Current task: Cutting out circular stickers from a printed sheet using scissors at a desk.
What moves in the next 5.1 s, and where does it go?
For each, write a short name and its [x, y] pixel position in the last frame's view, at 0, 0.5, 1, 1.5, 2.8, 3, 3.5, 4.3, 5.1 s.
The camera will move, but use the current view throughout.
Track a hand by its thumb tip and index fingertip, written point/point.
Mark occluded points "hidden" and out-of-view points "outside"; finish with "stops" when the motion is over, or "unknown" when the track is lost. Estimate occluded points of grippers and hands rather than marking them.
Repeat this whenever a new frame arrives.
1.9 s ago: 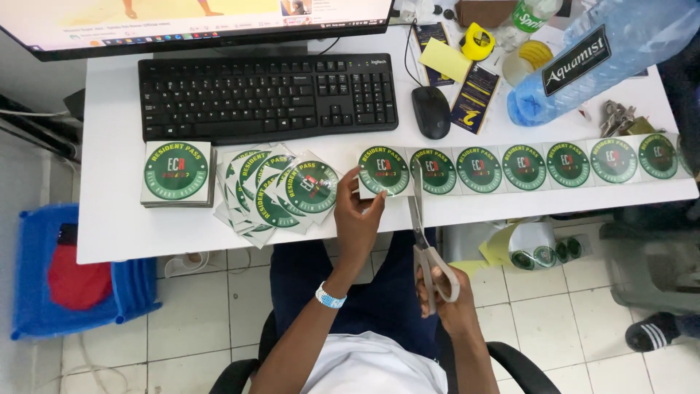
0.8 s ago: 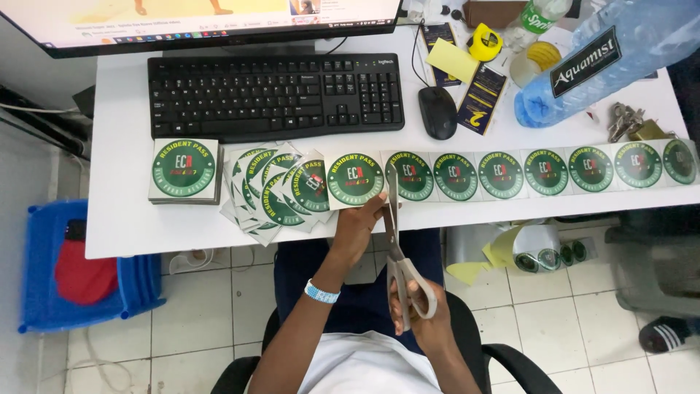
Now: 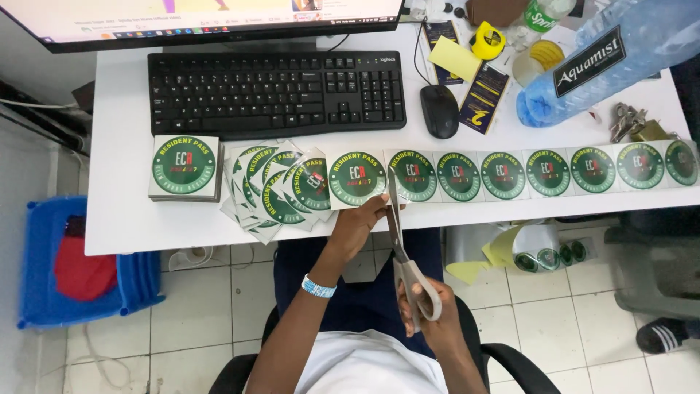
gray-handled scissors: [402, 260] [403, 262] [404, 264] [403, 264] [400, 238] stops
right hand: [409, 286]/[399, 298] [412, 286]/[398, 297] [410, 288]/[398, 299] [408, 289]/[400, 299] [410, 256]/[393, 270] [410, 258]/[392, 270] [409, 260]/[394, 272] [407, 263]/[395, 275] [403, 264]/[396, 272]

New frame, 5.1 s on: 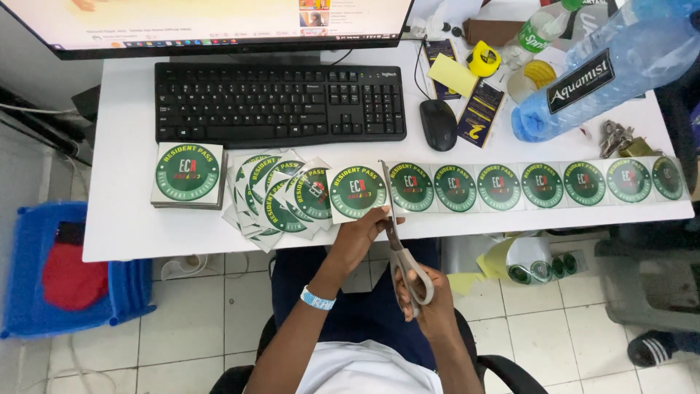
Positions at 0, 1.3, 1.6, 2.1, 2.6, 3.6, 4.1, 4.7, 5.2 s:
gray-handled scissors: [398, 250] [455, 266] [452, 267] [458, 290] [448, 291] [445, 192] [447, 190] [449, 188] [430, 271]
strip of green round stickers: [520, 186] [546, 186] [546, 186] [544, 186] [526, 189] [507, 168] [509, 179] [505, 173] [503, 169]
green Resident Pass sticker: [358, 192] [291, 183] stops
green Resident Pass sticker: hidden [408, 191] [408, 191] [405, 189] [378, 183] [358, 187] [366, 198] [364, 190] [361, 181]
left hand: [387, 207]/[388, 212] [396, 237]/[393, 202] [364, 224]/[367, 203] [411, 216]/[418, 200] [377, 194]/[388, 193] [361, 216]/[354, 191] [371, 226]/[362, 200] [387, 208]/[392, 212] [389, 199]/[375, 229]
right hand: [404, 272]/[396, 281] [466, 292]/[446, 297] [464, 294]/[446, 299] [474, 313]/[454, 321] [467, 323]/[447, 326] [420, 211]/[423, 214] [417, 208]/[424, 208] [417, 207]/[428, 208] [437, 294]/[417, 304]

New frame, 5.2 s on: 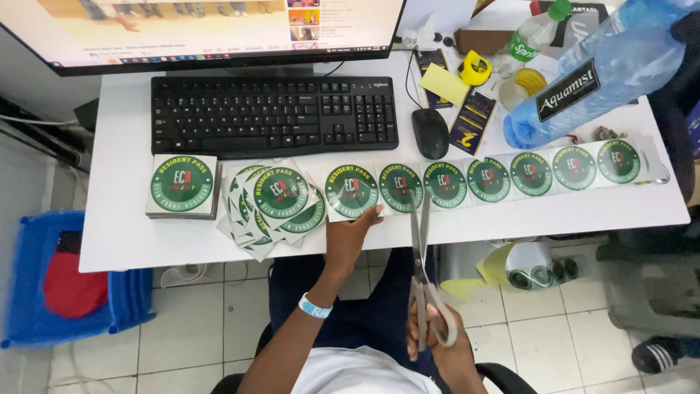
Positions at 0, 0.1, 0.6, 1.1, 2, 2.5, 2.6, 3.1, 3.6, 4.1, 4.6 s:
gray-handled scissors: [421, 279] [420, 299] [401, 286] [393, 269] stops
left hand: [380, 208]/[366, 238] [381, 209]/[369, 200] [382, 211]/[368, 199] [382, 211]/[368, 203] [380, 211]/[373, 209] [380, 211]/[372, 212] [380, 212]/[366, 228] [379, 211]/[353, 234] [378, 210]/[377, 221] [378, 213]/[375, 219] [377, 212]/[375, 212]
right hand: [427, 302]/[409, 313] [430, 319]/[412, 333] [406, 306]/[396, 321] [399, 290]/[387, 303] [400, 287]/[384, 301] [401, 286]/[385, 300] [401, 286]/[385, 299] [399, 288]/[386, 302] stops

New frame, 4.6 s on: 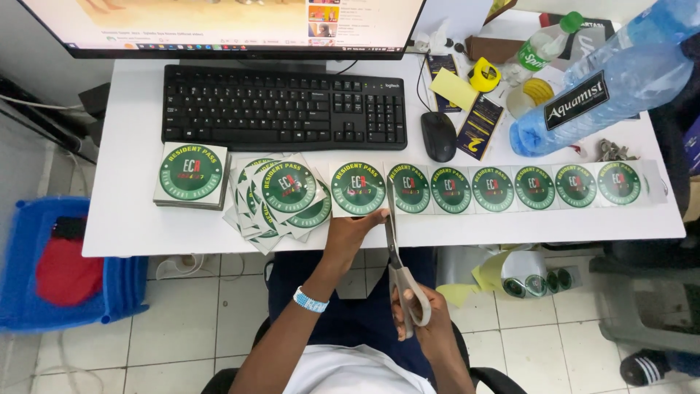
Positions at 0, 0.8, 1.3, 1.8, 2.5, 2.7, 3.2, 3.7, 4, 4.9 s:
gray-handled scissors: [398, 267] [398, 270] [399, 273] [395, 267] [392, 252] stops
left hand: [386, 211]/[383, 211] [387, 213]/[386, 214] [381, 211]/[389, 212] [381, 212]/[368, 232] [381, 214]/[393, 215] [380, 214]/[397, 222] [380, 214]/[394, 218] [380, 215]/[379, 237] [380, 215]/[395, 217] [380, 217]/[393, 229]
right hand: [403, 290]/[393, 302] [403, 292]/[395, 305] [415, 295]/[395, 307] [407, 289]/[388, 302] [399, 270]/[381, 284] [395, 271]/[382, 285] [395, 273]/[382, 284] [396, 274]/[383, 285] [395, 275]/[386, 287] [397, 279]/[388, 287]

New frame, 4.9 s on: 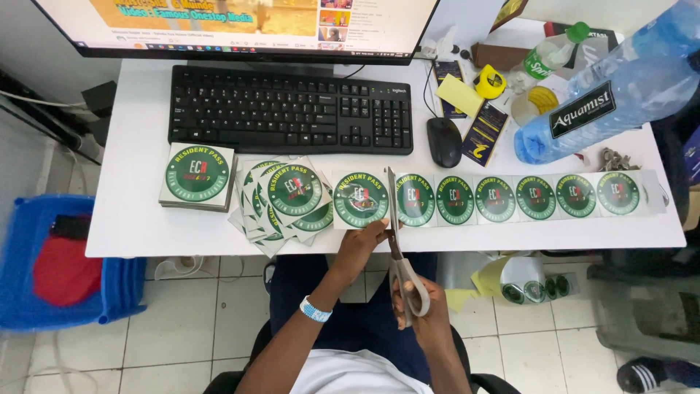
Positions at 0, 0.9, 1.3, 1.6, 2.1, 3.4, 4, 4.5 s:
gray-handled scissors: [399, 258] [441, 295] [426, 290] [421, 276] [421, 270] [416, 273] [412, 280] [408, 283]
strip of green round stickers: [509, 198] [509, 195] [507, 198] [504, 198] [504, 201] [495, 205] [490, 204] [489, 207]
green Resident Pass sticker: [361, 199] [322, 199] stops
left hand: [386, 221]/[399, 233] [392, 212]/[384, 192] [387, 216]/[382, 198] [386, 216]/[381, 196] [386, 216]/[382, 197] [397, 212]/[376, 241] [394, 215]/[408, 220] [389, 214]/[394, 224]
right hand: [402, 283]/[393, 291] [462, 324]/[431, 330] [439, 309]/[417, 322] [433, 295]/[413, 309] [433, 292]/[411, 302] [426, 292]/[409, 306] [425, 301]/[403, 312] [422, 304]/[397, 313]

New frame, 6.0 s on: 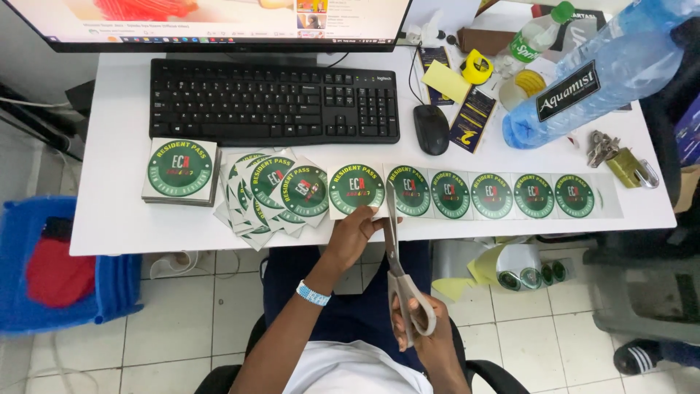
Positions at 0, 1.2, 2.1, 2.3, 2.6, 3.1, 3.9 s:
gray-handled scissors: [398, 276] [399, 278] [403, 273] [402, 263] [403, 254] stops
left hand: [376, 206]/[366, 221] [377, 208]/[370, 222] [380, 210]/[365, 225] [380, 211]/[359, 229] [380, 216]/[376, 229] [381, 216]/[385, 217] [383, 216]/[388, 220]
right hand: [407, 297]/[393, 310] [405, 301]/[396, 311] [415, 295]/[399, 304] [412, 286]/[398, 297] [417, 275]/[394, 284] [409, 271]/[394, 281] [409, 270]/[396, 282]

